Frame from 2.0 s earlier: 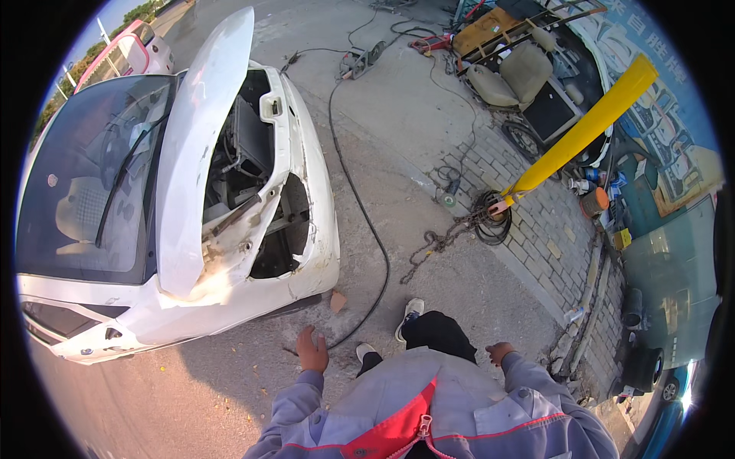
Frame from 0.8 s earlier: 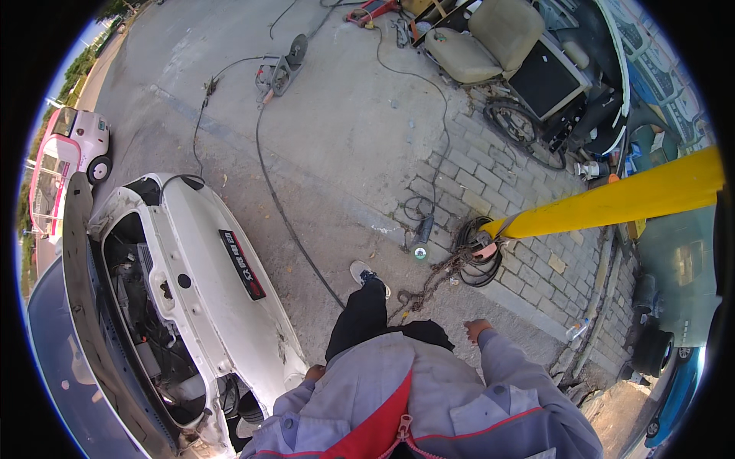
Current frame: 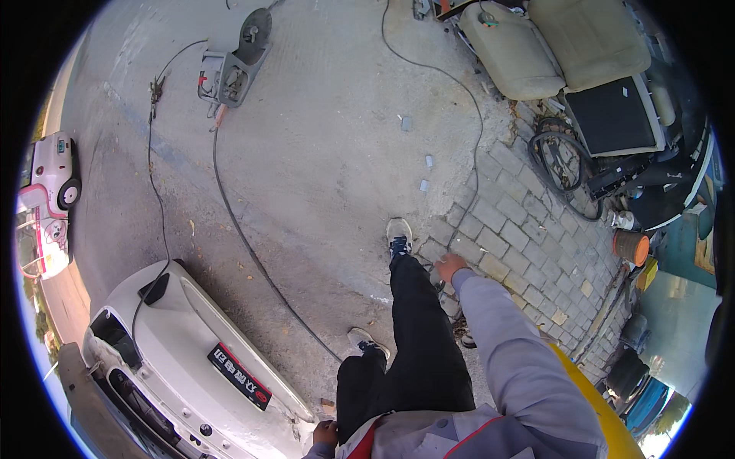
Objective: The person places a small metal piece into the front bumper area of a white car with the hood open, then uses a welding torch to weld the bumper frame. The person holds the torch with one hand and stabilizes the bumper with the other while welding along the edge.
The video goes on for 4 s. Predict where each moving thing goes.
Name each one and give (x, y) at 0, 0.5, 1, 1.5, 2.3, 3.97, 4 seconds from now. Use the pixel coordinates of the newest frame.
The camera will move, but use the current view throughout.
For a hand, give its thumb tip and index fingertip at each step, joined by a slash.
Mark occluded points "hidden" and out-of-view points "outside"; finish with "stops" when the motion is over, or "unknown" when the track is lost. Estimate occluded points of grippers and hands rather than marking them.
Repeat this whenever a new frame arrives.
small gray metal angle piece: (424, 185) (424, 185) (426, 187) (374, 217) (371, 267) (268, 448) outside
small gray metal angle piece: (430, 162) (430, 162) (430, 162) (430, 162) (430, 162) outside outside
left hand: (335, 424)/(333, 424) (374, 414)/(374, 416) (374, 414)/(374, 418) (361, 310)/(364, 309) (361, 269)/(362, 271) (270, 421)/(273, 419) (270, 437)/(273, 434)
right hand: (434, 262)/(444, 259) (429, 190)/(436, 181) (430, 195)/(433, 191) (391, 230)/(392, 224) (410, 223)/(410, 214) (316, 445)/(319, 451) outside

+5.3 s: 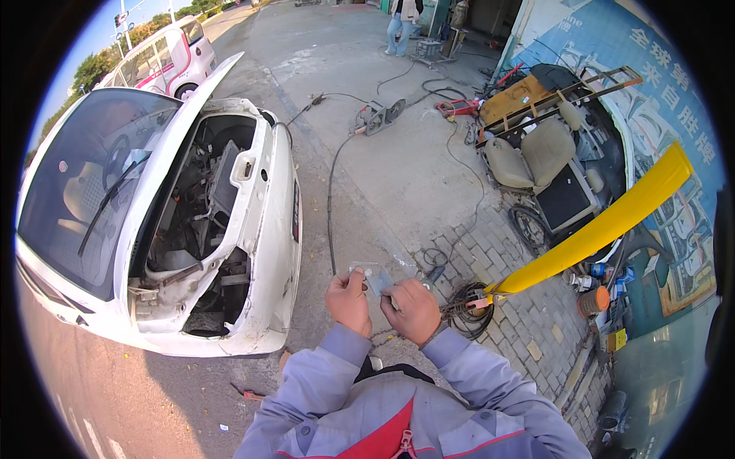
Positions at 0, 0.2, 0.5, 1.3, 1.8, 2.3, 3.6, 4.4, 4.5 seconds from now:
small gray metal angle piece: (365, 271) (322, 300) (258, 360) (248, 374) (252, 369) (251, 369) (256, 371) (265, 382) (264, 384)
small gray metal angle piece: (381, 282) (335, 316) (265, 385) (255, 396) (257, 394) (258, 390) (265, 383) (273, 401) (278, 415)
left hand: (358, 268)/(357, 276) (317, 300)/(319, 307) (253, 362)/(259, 367) (246, 376)/(249, 381) (249, 372)/(252, 375) (251, 372)/(253, 375) (255, 374)/(260, 378) (263, 383)/(265, 387) (258, 381)/(262, 385)
right hand: (386, 298)/(387, 292) (348, 330)/(344, 322) (286, 390)/(278, 386) (273, 400)/(271, 398) (276, 398)/(278, 399) (272, 393)/(274, 394) (276, 389)/(280, 386) (288, 404)/(288, 400) (292, 415)/(292, 411)

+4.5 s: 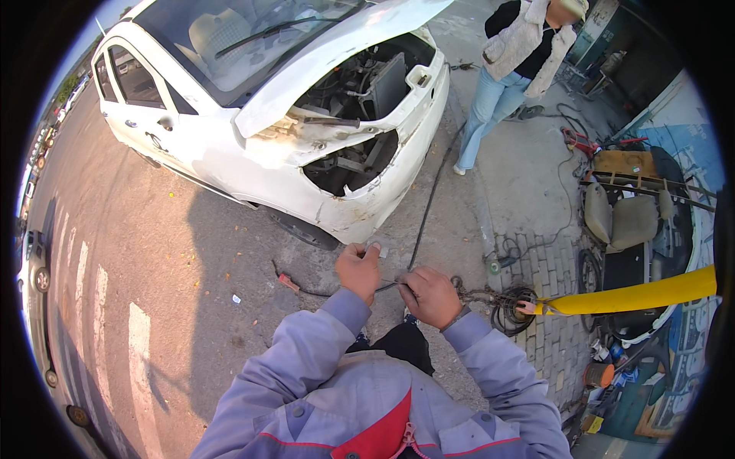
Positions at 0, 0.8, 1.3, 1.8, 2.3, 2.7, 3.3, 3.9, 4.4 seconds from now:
small gray metal angle piece: (378, 249) (390, 255) (392, 250) (385, 242) (390, 258) (393, 269) (391, 288) (391, 305) (396, 305)
small gray metal angle piece: (401, 277) (411, 271) (415, 269) (430, 271) (438, 258) (435, 268) (409, 290) (437, 260) (419, 288)
left hand: (376, 242)/(373, 250) (390, 252)/(385, 258) (394, 251)/(389, 257) (385, 242)/(381, 249) (386, 259)/(382, 265) (389, 272)/(378, 272) (388, 293)/(381, 284) (388, 308)/(383, 305) (394, 313)/(391, 306)
right hand: (400, 288)/(404, 283) (414, 289)/(417, 282) (418, 282)/(421, 277) (427, 282)/(432, 282) (433, 269)/(440, 269) (433, 277)/(441, 278) (420, 293)/(424, 287) (438, 267)/(448, 264) (425, 285)/(432, 280)

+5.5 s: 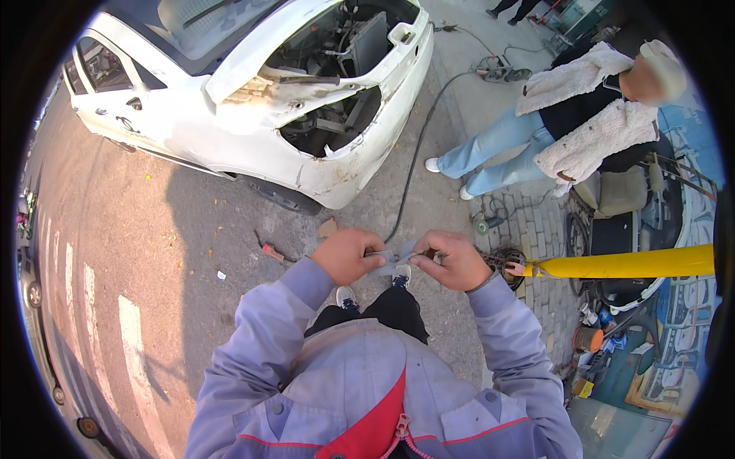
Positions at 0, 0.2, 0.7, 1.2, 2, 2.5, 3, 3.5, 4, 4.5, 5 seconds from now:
small gray metal angle piece: (385, 263) (389, 288) (389, 265) (377, 265) (350, 230) (372, 236) (380, 247) (369, 248) (377, 249) (362, 226) (335, 204)
small gray metal angle piece: (407, 250) (424, 216) (409, 240) (398, 244) (392, 244) (393, 245) (443, 299) (466, 326) hidden hidden hidden
left hand: (381, 265)/(377, 259) (387, 285)/(385, 277) (386, 270)/(385, 263) (373, 268)/(373, 260) (351, 228)/(348, 231) (372, 232)/(367, 234) (375, 248)/(371, 246) (372, 252)/(365, 251) (376, 249)/(370, 250) (360, 231)/(359, 233) (335, 203)/(334, 208)
right hand: (415, 262)/(421, 254) (424, 233)/(432, 226) (419, 248)/(426, 241) (407, 247)/(413, 240) (400, 249)/(407, 249) (404, 245)/(411, 246) (438, 277)/(446, 280) (452, 336)/(441, 344) (406, 276)/(416, 263) (370, 228)/(377, 230) (377, 171)/(384, 166)

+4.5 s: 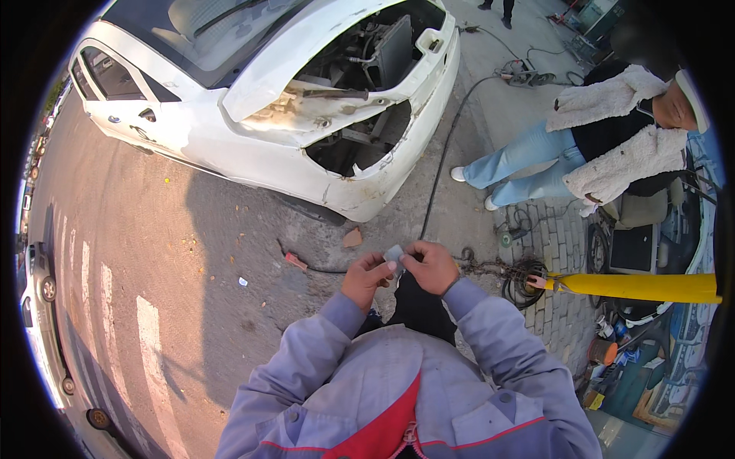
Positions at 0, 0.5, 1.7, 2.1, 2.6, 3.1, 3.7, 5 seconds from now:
small gray metal angle piece: (394, 256) (364, 227) (355, 157) (351, 164) hidden hidden (369, 158) (368, 160)
left hand: (392, 263)/(390, 263) (364, 226)/(363, 231) (361, 149)/(348, 163) (354, 157)/(347, 168) (347, 176)/(344, 179) (363, 165)/(362, 173) (370, 155)/(369, 164) (371, 157)/(366, 167)
right hand: (402, 259)/(408, 260) (408, 192)/(414, 186) (436, 199)/(438, 196) (439, 212)/(444, 210) (423, 56)/(424, 56) (416, 67)/(421, 68) stops

